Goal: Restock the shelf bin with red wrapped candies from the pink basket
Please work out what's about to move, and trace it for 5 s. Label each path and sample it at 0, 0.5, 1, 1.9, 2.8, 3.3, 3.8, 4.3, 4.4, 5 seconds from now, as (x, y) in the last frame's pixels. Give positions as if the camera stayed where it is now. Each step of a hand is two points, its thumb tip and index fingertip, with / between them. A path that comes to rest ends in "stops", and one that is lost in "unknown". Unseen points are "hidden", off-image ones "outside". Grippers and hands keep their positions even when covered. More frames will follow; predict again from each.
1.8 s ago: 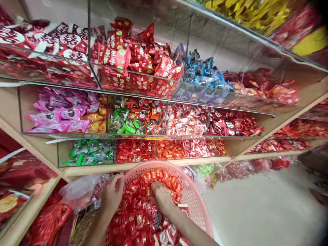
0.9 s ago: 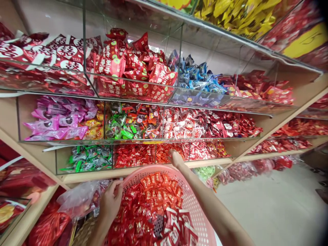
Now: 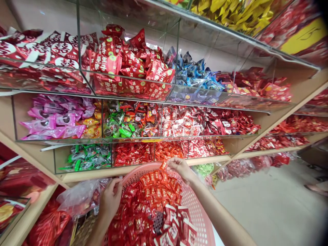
red-orange wrapped candy: (164, 166) (159, 189) hidden hidden hidden hidden hidden hidden hidden hidden
red-orange wrapped candy: hidden hidden hidden hidden hidden (171, 166) (167, 185) hidden hidden hidden
right hand: (167, 162)/(167, 164) (163, 193)/(163, 196) unknown

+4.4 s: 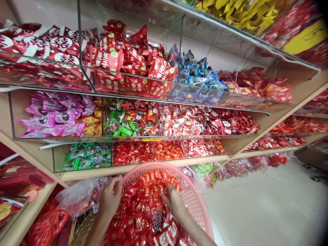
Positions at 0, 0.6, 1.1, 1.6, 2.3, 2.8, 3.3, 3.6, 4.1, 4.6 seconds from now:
red-orange wrapped candy: hidden hidden hidden hidden hidden (174, 155) (172, 197) (171, 197) (168, 194) hidden
right hand: (163, 193)/(165, 195) (159, 193)/(158, 194) (159, 195)/(152, 195) (157, 177)/(158, 180) (157, 148)/(159, 151) (176, 152)/(178, 155) (173, 191)/(177, 196) (172, 190)/(175, 195) (168, 189)/(173, 192) (166, 197)/(171, 198)

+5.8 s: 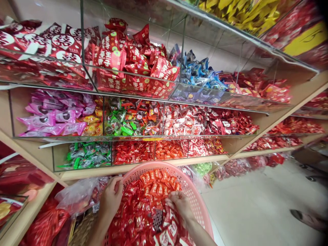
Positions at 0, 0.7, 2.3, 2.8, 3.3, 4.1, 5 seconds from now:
right hand: (168, 194)/(172, 194) (161, 196)/(162, 201) unknown

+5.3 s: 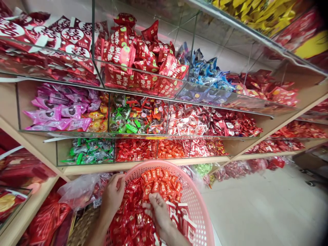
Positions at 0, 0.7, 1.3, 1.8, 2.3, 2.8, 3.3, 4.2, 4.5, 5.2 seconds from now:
red-orange wrapped candy: hidden hidden hidden hidden hidden hidden hidden hidden (180, 144) (170, 182)
left hand: (124, 178)/(125, 177) (124, 179)/(125, 177) (124, 179)/(125, 177) (124, 178)/(126, 177) (124, 178)/(126, 177) (124, 178)/(126, 177) (124, 178)/(125, 177) (124, 178)/(125, 176) (124, 178)/(125, 177) (139, 188)/(141, 185)
right hand: (150, 194)/(152, 200) (152, 194)/(155, 197) (151, 189)/(152, 192) (150, 192)/(151, 193) (150, 191)/(151, 193) (151, 193)/(153, 195) (159, 180)/(157, 184) (177, 149)/(173, 148) (180, 144)/(178, 145) (174, 179)/(174, 184)

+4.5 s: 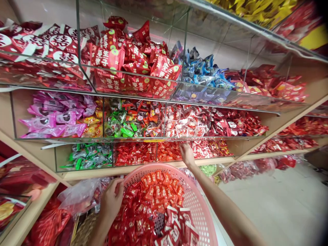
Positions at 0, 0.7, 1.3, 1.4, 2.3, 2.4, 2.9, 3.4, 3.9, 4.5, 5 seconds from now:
red-orange wrapped candy: (180, 146) (169, 188) (166, 217) (167, 217) (175, 203) (175, 196) hidden hidden hidden hidden hidden
left hand: (122, 183)/(124, 182) (137, 194)/(139, 190) (162, 226)/(156, 239) (163, 225)/(157, 237) (174, 200)/(173, 211) (175, 191)/(173, 200) (174, 178)/(172, 188) (165, 183)/(169, 179) (163, 179)/(167, 179) (137, 175)/(138, 173) (131, 176)/(132, 176)
right hand: (180, 146)/(178, 147) (174, 185)/(173, 189) (172, 212)/(172, 218) (173, 212)/(173, 218) (186, 199)/(185, 196) (191, 198)/(190, 193) (192, 201)/(192, 195) (187, 203)/(185, 196) (185, 204)/(182, 200) (182, 161)/(180, 159) (177, 159)/(177, 154)

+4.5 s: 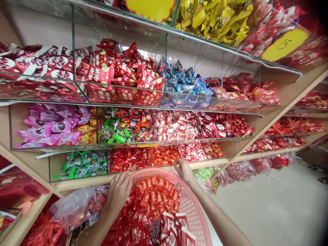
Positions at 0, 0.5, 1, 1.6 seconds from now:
red-orange wrapped candy: hidden hidden (173, 158) (154, 187)
left hand: (132, 181)/(133, 179) (125, 182)/(127, 182) (125, 182)/(127, 182) (151, 184)/(152, 185)
right hand: (176, 165)/(174, 163) (172, 163)/(173, 159) (172, 161)/(173, 160) (158, 189)/(156, 190)

